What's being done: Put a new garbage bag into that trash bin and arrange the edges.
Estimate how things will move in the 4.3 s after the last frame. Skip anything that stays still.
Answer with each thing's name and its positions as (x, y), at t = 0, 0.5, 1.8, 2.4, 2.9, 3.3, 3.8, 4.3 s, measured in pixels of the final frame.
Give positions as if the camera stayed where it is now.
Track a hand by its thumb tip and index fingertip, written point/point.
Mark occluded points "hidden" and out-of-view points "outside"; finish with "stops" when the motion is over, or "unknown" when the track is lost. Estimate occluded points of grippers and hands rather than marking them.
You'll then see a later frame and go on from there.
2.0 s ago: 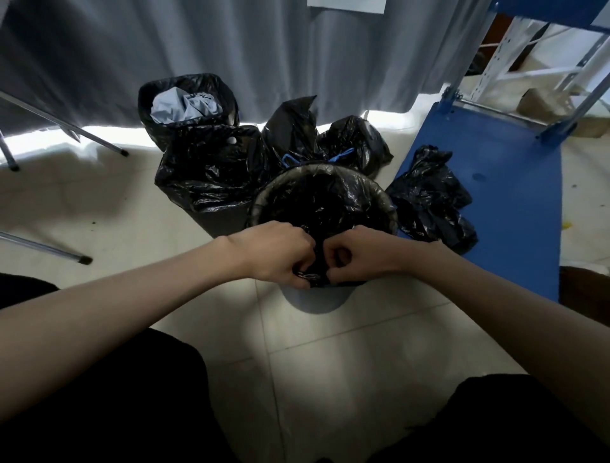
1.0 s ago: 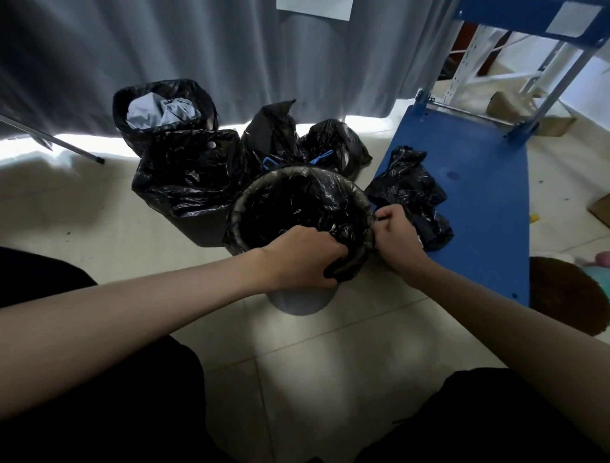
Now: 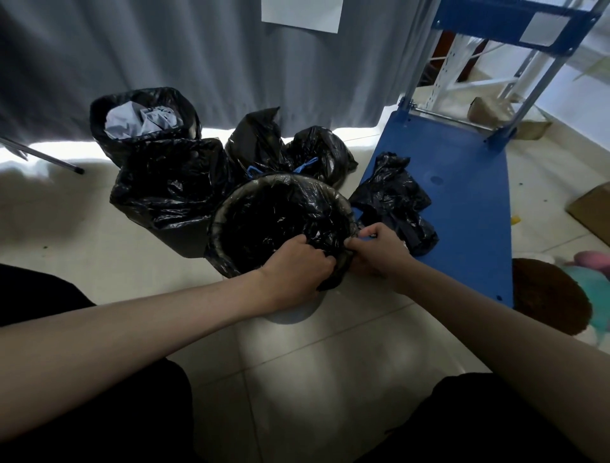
round grey trash bin: (284, 246) (283, 249) (214, 281) (111, 278) (37, 268) (22, 255) outside outside
black liner of the round bin: (281, 226) (283, 242) (213, 277) (92, 259) (8, 243) outside outside outside
empty rectangular bin with black liner: (172, 194) (172, 194) (172, 194) (172, 194) (167, 195) (169, 198) (171, 236) (173, 257)
left hand: (329, 272)/(326, 265) (322, 219)/(312, 210) (230, 237)/(225, 204) (170, 260)/(173, 251) (69, 246)/(84, 240) (40, 239)/(54, 233) (142, 217)/(136, 201) (164, 217)/(152, 184)
right hand: (346, 240)/(359, 236) (338, 216)/(339, 194) (272, 240)/(258, 209) (191, 231)/(173, 217) (190, 193)/(210, 183) (207, 204)/(212, 181) (212, 219)/(201, 191) (189, 226)/(199, 199)

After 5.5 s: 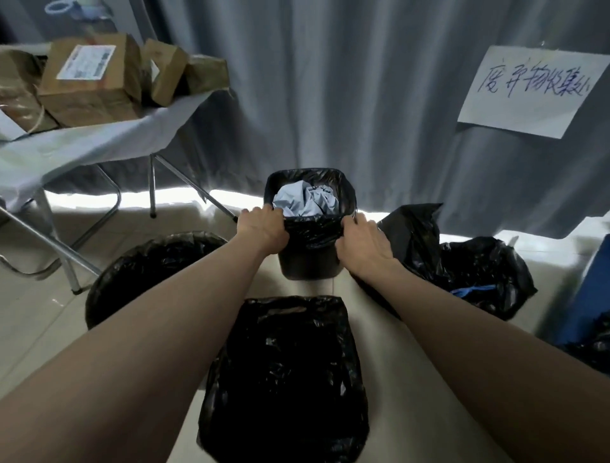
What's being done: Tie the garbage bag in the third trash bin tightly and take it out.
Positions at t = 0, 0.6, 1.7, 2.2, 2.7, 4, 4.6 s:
small glossy dark trash bin: (311, 227) (317, 228) (448, 369) (461, 368) (468, 399) (436, 400) (437, 401)
black drawstring bag with pale crumpled trash: (309, 202) (317, 208) (447, 326) (458, 331) (468, 363) (438, 365) (439, 366)
left hand: (283, 228)/(275, 212) (282, 222)/(283, 210) (435, 371)/(391, 312) (427, 344)/(404, 298) (440, 382)/(413, 323) (418, 400)/(384, 338) (471, 459)/(468, 447)
right hand: (343, 236)/(347, 224) (348, 226)/(348, 218) (506, 404)/(510, 378) (530, 393)/(560, 359) (548, 443)/(567, 407) (539, 427)/(545, 395) (568, 429)/(541, 420)

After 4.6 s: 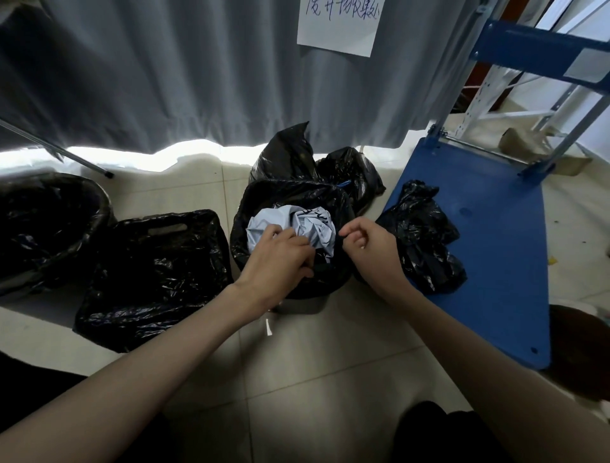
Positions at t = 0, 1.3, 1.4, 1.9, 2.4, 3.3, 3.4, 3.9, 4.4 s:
left hand: (309, 275)/(305, 267) (311, 253)/(305, 252) (313, 254)/(307, 254) (333, 266)/(341, 249) (350, 270)/(347, 265) (342, 210)/(337, 194) (317, 194)/(315, 182) (272, 207)/(268, 181) (276, 198)/(272, 181)
right hand: (356, 236)/(343, 236) (359, 246)/(357, 250) (358, 256)/(349, 262) (364, 236)/(378, 232) (351, 236)/(353, 239) (368, 205)/(373, 202) (362, 203)/(371, 196) (365, 197)/(366, 201) (330, 199)/(338, 197)

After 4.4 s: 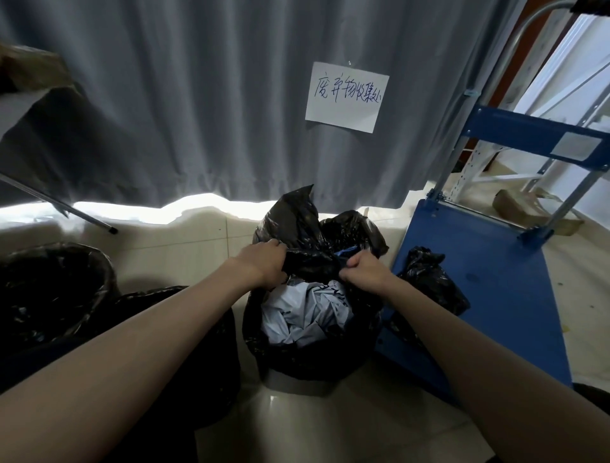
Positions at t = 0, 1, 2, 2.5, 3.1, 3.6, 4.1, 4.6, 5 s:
black drawstring bag with pale crumpled trash: (307, 311) (312, 312) (309, 310) (309, 312) (310, 315) (310, 310) (310, 310) (312, 316) (316, 320)
left hand: (286, 273)/(282, 253) (308, 250)/(322, 242) (265, 253)/(256, 245) (260, 238)/(252, 226) (279, 340)/(277, 328) (305, 350)/(295, 340) (293, 348)/(293, 310) (268, 324)/(276, 318) (286, 303)/(270, 311)
right hand: (341, 274)/(350, 274) (376, 276)/(378, 270) (370, 290)/(379, 282) (383, 276)/(376, 275) (353, 324)/(349, 328) (358, 293)/(363, 297) (339, 326)/(345, 321) (351, 362)/(360, 354) (367, 389)/(364, 378)

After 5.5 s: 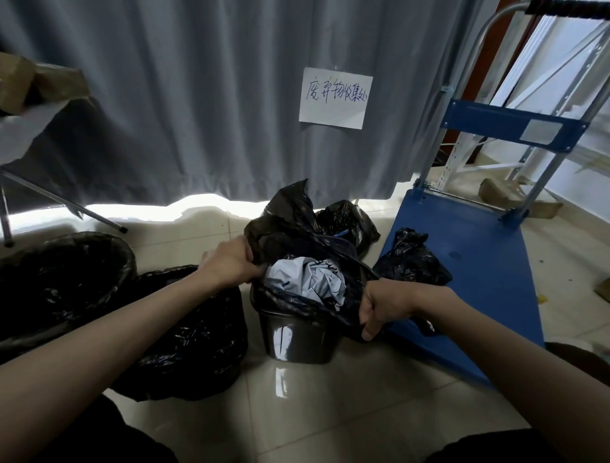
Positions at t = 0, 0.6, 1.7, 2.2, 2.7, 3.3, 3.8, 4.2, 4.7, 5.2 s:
black drawstring bag with pale crumpled trash: (309, 281) (308, 280) (317, 287) (328, 291) (327, 291) (317, 296) (319, 282) (322, 283) (333, 285) (328, 282)
left hand: (265, 271)/(251, 261) (255, 238)/(248, 237) (274, 233)/(280, 227) (289, 248)/(285, 248) (291, 266)/(289, 260) (286, 263)/(280, 259) (284, 238)/(274, 245) (314, 242)/(307, 237) (358, 255)/(364, 231) (356, 250)/(356, 248)
right hand: (364, 339)/(365, 331) (324, 321)/(339, 318) (295, 220)/(286, 224) (323, 216)/(306, 222) (352, 234)/(338, 217) (299, 260)/(308, 258) (301, 229)/(307, 231) (345, 225)/(351, 251) (384, 272)/(389, 276) (361, 271)/(365, 264)

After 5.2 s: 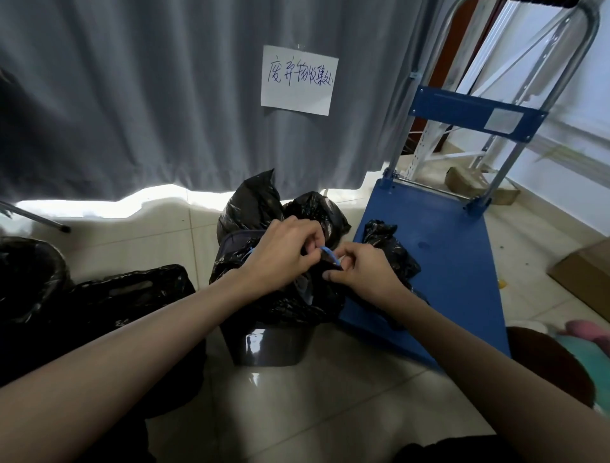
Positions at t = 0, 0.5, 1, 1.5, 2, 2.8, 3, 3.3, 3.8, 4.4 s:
black drawstring bag with pale crumpled trash: (291, 286) (292, 287) (289, 286) (291, 291) (280, 283) (281, 285) (280, 285) (277, 282) (270, 277) (265, 279)
left hand: (320, 250)/(320, 249) (323, 234)/(322, 236) (326, 213)/(326, 213) (318, 263)/(314, 257) (310, 219)/(293, 224) (309, 240)/(321, 213) (309, 249)/(304, 245) (306, 227)/(302, 226) (293, 167)/(289, 167) (272, 156)/(275, 161)
right hand: (326, 272)/(331, 264) (331, 273)/(344, 276) (317, 264)/(326, 255) (316, 266)/(321, 269) (311, 251)/(314, 254) (311, 256)/(314, 256) (311, 259)/(314, 258) (316, 266)/(326, 267) (295, 247)/(297, 224) (275, 241)/(276, 238)

